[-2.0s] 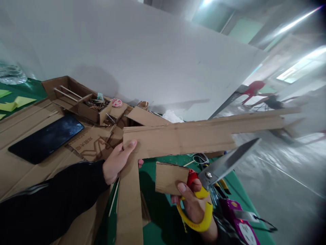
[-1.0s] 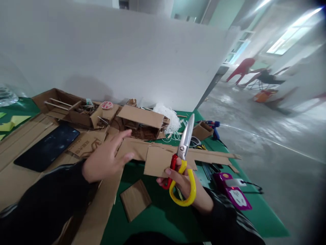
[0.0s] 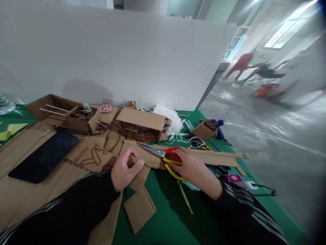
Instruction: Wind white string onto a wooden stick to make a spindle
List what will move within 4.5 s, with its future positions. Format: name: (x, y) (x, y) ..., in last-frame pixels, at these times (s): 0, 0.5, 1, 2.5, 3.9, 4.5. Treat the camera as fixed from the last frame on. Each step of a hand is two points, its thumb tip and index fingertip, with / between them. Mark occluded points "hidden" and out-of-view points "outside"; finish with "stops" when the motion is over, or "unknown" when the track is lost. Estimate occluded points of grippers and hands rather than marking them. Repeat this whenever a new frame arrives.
small cardboard square: (139, 176) (141, 180) (141, 181) (145, 162) stops
small cardboard square: (140, 210) (140, 210) (140, 210) (163, 163) (167, 160) (169, 165)
left hand: (142, 160)/(137, 158) (145, 167)/(138, 165) (144, 171)/(140, 167) (144, 171)/(142, 147) stops
right hand: (171, 161)/(169, 154) (147, 169)/(149, 175) (149, 173)/(153, 181) (164, 180)/(165, 145) (175, 153)/(159, 147) (169, 186)/(167, 147)

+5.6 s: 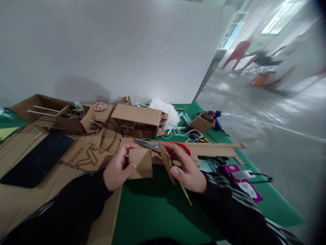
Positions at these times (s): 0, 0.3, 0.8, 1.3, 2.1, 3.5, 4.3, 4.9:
small cardboard square: (141, 163) (140, 174) (138, 171) (139, 169) (148, 167) (148, 177) (142, 193) (150, 191)
small cardboard square: (168, 164) (153, 173) (148, 172) (151, 170) (157, 167) (154, 178) (158, 197) (188, 204)
printed cardboard strip: (85, 156) (85, 156) (85, 156) (85, 156) (85, 156) (85, 156) (86, 168) (141, 169)
left hand: (137, 165)/(137, 149) (145, 182)/(148, 161) (144, 179)/(147, 156) (143, 172)/(146, 155) (149, 183)/(148, 162) (126, 178)/(131, 157) (77, 171)/(87, 154) (125, 183)/(140, 145)
right hand: (168, 167)/(161, 145) (156, 188)/(151, 156) (151, 187)/(147, 156) (150, 188)/(149, 154) (146, 188)/(150, 151) (147, 201)/(148, 163) (152, 214)/(146, 173) (181, 218)/(173, 180)

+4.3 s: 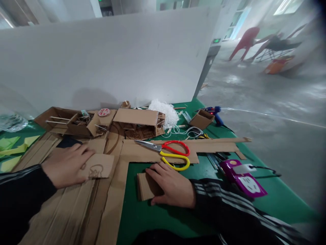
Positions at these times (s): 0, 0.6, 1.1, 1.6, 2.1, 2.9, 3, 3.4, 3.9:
small cardboard square: (142, 187) (149, 186) (149, 186) (149, 186) (151, 179) (155, 163) (154, 162) (145, 159) (154, 160)
small cardboard square: (149, 186) (176, 193) (175, 198) (177, 196) (183, 200) stops
printed cardboard strip: (92, 165) (122, 158) (143, 156) (144, 162) (135, 200) (144, 201) (144, 200) (142, 186) (140, 191)
left hand: (86, 169)/(94, 154) (118, 173)/(134, 143) (147, 164)/(154, 154) (146, 171)/(153, 167) (143, 183)/(154, 167) (145, 182)/(157, 189) (144, 182)/(156, 189) (143, 169)/(140, 145) (148, 176)/(148, 156)
right hand: (151, 207)/(145, 170) (179, 211)/(172, 176) (177, 221)/(169, 182) (168, 204)/(165, 180) (156, 191)/(154, 173) (157, 174)/(150, 159) (157, 172)/(150, 158) (155, 170)/(146, 156) (167, 171)/(152, 155)

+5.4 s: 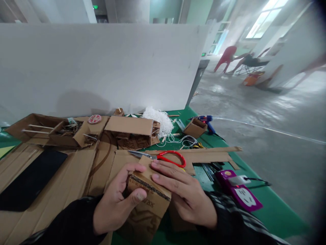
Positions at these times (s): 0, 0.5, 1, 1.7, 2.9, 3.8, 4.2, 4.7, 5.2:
small cardboard square: (152, 175) (151, 178) (148, 181) (142, 185) (165, 196) (157, 201) (156, 199) (157, 199) (159, 199)
printed cardboard strip: (145, 211) (146, 217) (149, 213) (147, 216) (141, 244) (152, 235) (151, 232) stops
left hand: (144, 187)/(142, 171) (145, 194)/(143, 175) (142, 199)/(139, 183) (139, 203)/(135, 188) (141, 217)/(143, 164) (141, 222)/(147, 183) (140, 216)/(145, 175) (140, 214)/(146, 178) (140, 214)/(147, 181)
right hand: (170, 186)/(152, 176) (171, 188)/(153, 181) (170, 187)/(150, 188) (166, 191)/(144, 192) (177, 176)/(181, 191) (164, 183)/(170, 196) (167, 181)/(172, 193) (169, 181)/(171, 193) (170, 182)/(172, 194)

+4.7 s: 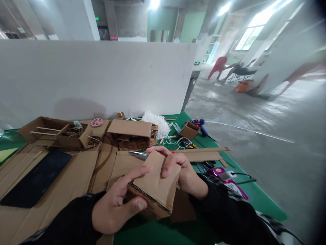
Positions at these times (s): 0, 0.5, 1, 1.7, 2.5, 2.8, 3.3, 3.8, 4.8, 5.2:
small cardboard square: (157, 180) (158, 179) (150, 169) (146, 172) (152, 178) (153, 222) (162, 209) (177, 214) (173, 221) (170, 204)
printed cardboard strip: (152, 210) (153, 209) (151, 203) (152, 204) (128, 214) (125, 227) (149, 230) (134, 179) stops
left hand: (142, 199)/(147, 170) (143, 199)/(148, 172) (142, 190)/(125, 149) (148, 197)/(145, 168) (143, 199)/(144, 174) outside/(150, 205) (139, 225)/(152, 223) (158, 226)/(158, 226) (155, 221)/(156, 219) (152, 221)/(170, 215)
right hand: (166, 169)/(168, 179) (167, 169)/(168, 180) (165, 174)/(151, 171) (165, 177)/(146, 172) (164, 190)/(152, 178) outside/(150, 194) (166, 230)/(158, 186) (191, 232)/(173, 188) (182, 216)/(171, 222) (170, 207)/(163, 203)

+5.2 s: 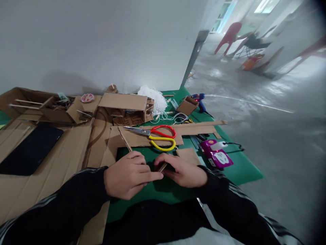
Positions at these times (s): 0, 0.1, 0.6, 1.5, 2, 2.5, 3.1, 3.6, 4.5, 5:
small cardboard square: (162, 168) (162, 168) (161, 170) (162, 189) (162, 173) (164, 167) stops
blue hot glue gun: (200, 100) (200, 100) (200, 100) (200, 100) (200, 100) (200, 100) (200, 100) (200, 100) (210, 91) (254, 81)
left hand: (145, 181)/(162, 176) (146, 180)/(162, 177) (149, 179)/(164, 173) (148, 178)/(151, 179) (147, 178)/(155, 177) (150, 178)/(159, 179) (147, 178)/(165, 177) stops
right hand: (162, 170)/(156, 167) (162, 170)/(156, 169) (162, 173)/(157, 168) (177, 210)/(155, 171) (161, 177)/(161, 174) (159, 173)/(158, 170) (158, 172)/(157, 169) (179, 171)/(168, 152) (205, 96)/(206, 95) (227, 94)/(226, 91)

